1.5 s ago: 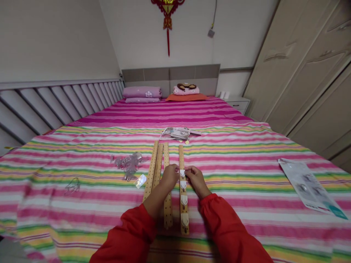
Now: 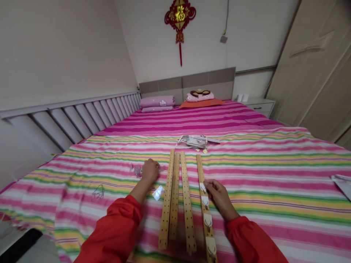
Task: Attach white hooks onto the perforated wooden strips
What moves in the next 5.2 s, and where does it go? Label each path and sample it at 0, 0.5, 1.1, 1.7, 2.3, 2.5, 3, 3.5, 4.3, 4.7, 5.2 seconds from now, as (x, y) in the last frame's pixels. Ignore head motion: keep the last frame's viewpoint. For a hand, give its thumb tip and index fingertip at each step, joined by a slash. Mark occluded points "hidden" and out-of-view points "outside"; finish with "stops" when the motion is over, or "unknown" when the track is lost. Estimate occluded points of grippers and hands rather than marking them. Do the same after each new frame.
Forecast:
white adhesive hook: hidden hidden hidden (168, 162) (204, 189) (207, 184) (208, 175) (202, 175) stops
left hand: (156, 166)/(159, 167) (155, 163)/(154, 163) (153, 165)/(153, 165) (165, 161)/(162, 166) (203, 187)/(198, 184) (204, 181)/(199, 179) (210, 178)/(203, 174) (202, 173)/(199, 174) (199, 175)/(199, 174) (198, 177)/(200, 173) (160, 165)/(162, 165)
right hand: (204, 182)/(204, 184) (204, 181)/(204, 183) (204, 181)/(204, 184) (205, 181)/(205, 184) (208, 184)/(206, 185) (214, 184)/(213, 187) (210, 173)/(213, 177) (203, 172)/(206, 174) (202, 173)/(206, 175) (202, 174)/(206, 177) (204, 171)/(207, 179)

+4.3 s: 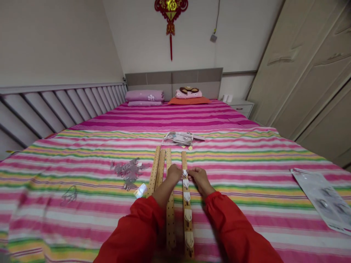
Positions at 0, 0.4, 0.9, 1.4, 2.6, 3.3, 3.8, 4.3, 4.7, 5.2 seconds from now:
white adhesive hook: hidden hidden hidden hidden hidden (141, 155) (167, 165) (187, 175) (188, 178) (189, 182)
left hand: (184, 172)/(183, 171) (183, 173)/(184, 170) (144, 163)/(147, 162) (140, 166)/(142, 166) (136, 165)/(139, 165) (141, 154)/(140, 154) (164, 166)/(169, 164) (185, 174)/(190, 173) (196, 196)/(196, 198) (189, 183)/(196, 180)
right hand: (186, 170)/(190, 172) (186, 171)/(190, 173) (188, 168)/(190, 175) (188, 168)/(190, 175) (188, 169)/(190, 175) (188, 169)/(190, 176) (189, 171)/(191, 178) (191, 172)/(190, 174) (188, 184)/(191, 186) (190, 172)/(190, 170)

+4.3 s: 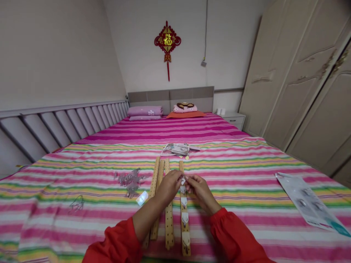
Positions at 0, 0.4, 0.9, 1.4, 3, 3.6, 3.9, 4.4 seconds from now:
perforated wooden strip with white hooks: (184, 208) (184, 208) (184, 208) (184, 208) (184, 208) (186, 217) (186, 224) (187, 225)
white adhesive hook: (183, 190) (183, 190) (183, 190) (183, 190) (183, 190) (185, 200) (185, 202) (185, 204)
white adhesive hook: (183, 181) (183, 181) (183, 181) (183, 181) (183, 181) (184, 189) stops
white adhesive hook: (183, 180) (184, 183) (185, 186) (182, 171) (183, 174) (184, 180) hidden hidden
left hand: (181, 179)/(186, 178) (191, 197)/(191, 200) (185, 187)/(191, 184) (184, 171)/(181, 170) (182, 174)/(183, 169) (183, 179)/(182, 181) (183, 191)/(185, 193) (142, 193)/(144, 193)
right hand: (185, 176)/(185, 179) (184, 188)/(187, 190) (186, 178)/(186, 176) (182, 169)/(184, 169) (183, 170)/(185, 171) (184, 176)/(186, 178) (184, 186)/(186, 188) (189, 192)/(191, 194)

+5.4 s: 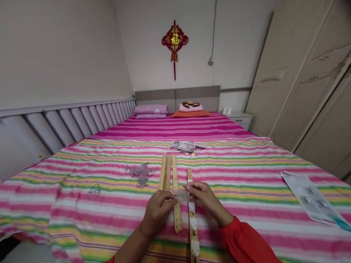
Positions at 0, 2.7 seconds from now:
clear-backed adhesive hook: (182, 196) (190, 176)
left hand: (172, 201)/(177, 200) (187, 172)/(186, 173)
right hand: (185, 186)/(185, 189) (192, 172)/(194, 173)

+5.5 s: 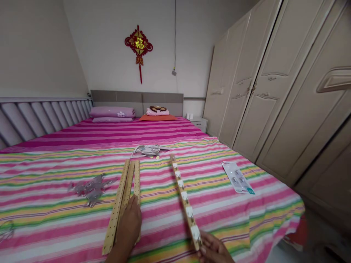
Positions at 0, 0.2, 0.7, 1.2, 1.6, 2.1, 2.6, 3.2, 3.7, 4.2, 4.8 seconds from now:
perforated wooden strip with white hooks: (185, 199) (203, 180) (209, 181) stops
perforated wooden strip: (137, 196) (137, 196) (137, 196) (135, 199) (133, 203) (150, 203) (157, 204) stops
white adhesive hook: (180, 183) (200, 169) (204, 170) stops
white adhesive hook: (178, 174) (197, 162) (202, 165) stops
white adhesive hook: (175, 166) (195, 156) (200, 160) stops
left hand: (137, 205)/(138, 197) (136, 208)/(138, 198) (135, 208)/(138, 198) (137, 204)/(139, 196) (124, 215)/(124, 204) (123, 221)/(125, 209) (123, 223)/(124, 209) (124, 220)/(124, 209) stops
right hand: (203, 239)/(198, 226) (213, 210)/(210, 203) (218, 207)/(219, 201) (176, 228)/(177, 233) (136, 230)/(138, 240) (150, 237)/(150, 244) unknown

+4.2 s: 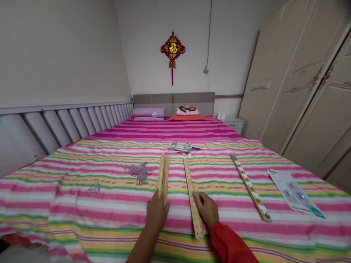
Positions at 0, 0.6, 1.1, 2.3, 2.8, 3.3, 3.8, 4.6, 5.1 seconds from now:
clear-backed adhesive hook: hidden hidden hidden hidden (142, 180) (142, 183) (147, 187) (174, 195) (186, 202)
left hand: (165, 201)/(163, 192) (166, 203)/(163, 192) (166, 203)/(163, 192) (166, 203)/(163, 193) (144, 185)/(142, 185) (144, 185)/(144, 186) (149, 190)/(149, 192) (174, 190)/(174, 199) (186, 193)/(186, 201)
right hand: (194, 193)/(201, 204) (193, 193)/(199, 204) (194, 193)/(199, 204) (198, 195)/(200, 206) (197, 197)/(199, 207) (197, 197)/(199, 206) (197, 198)/(198, 206) (198, 194)/(198, 202) (190, 200)/(191, 203)

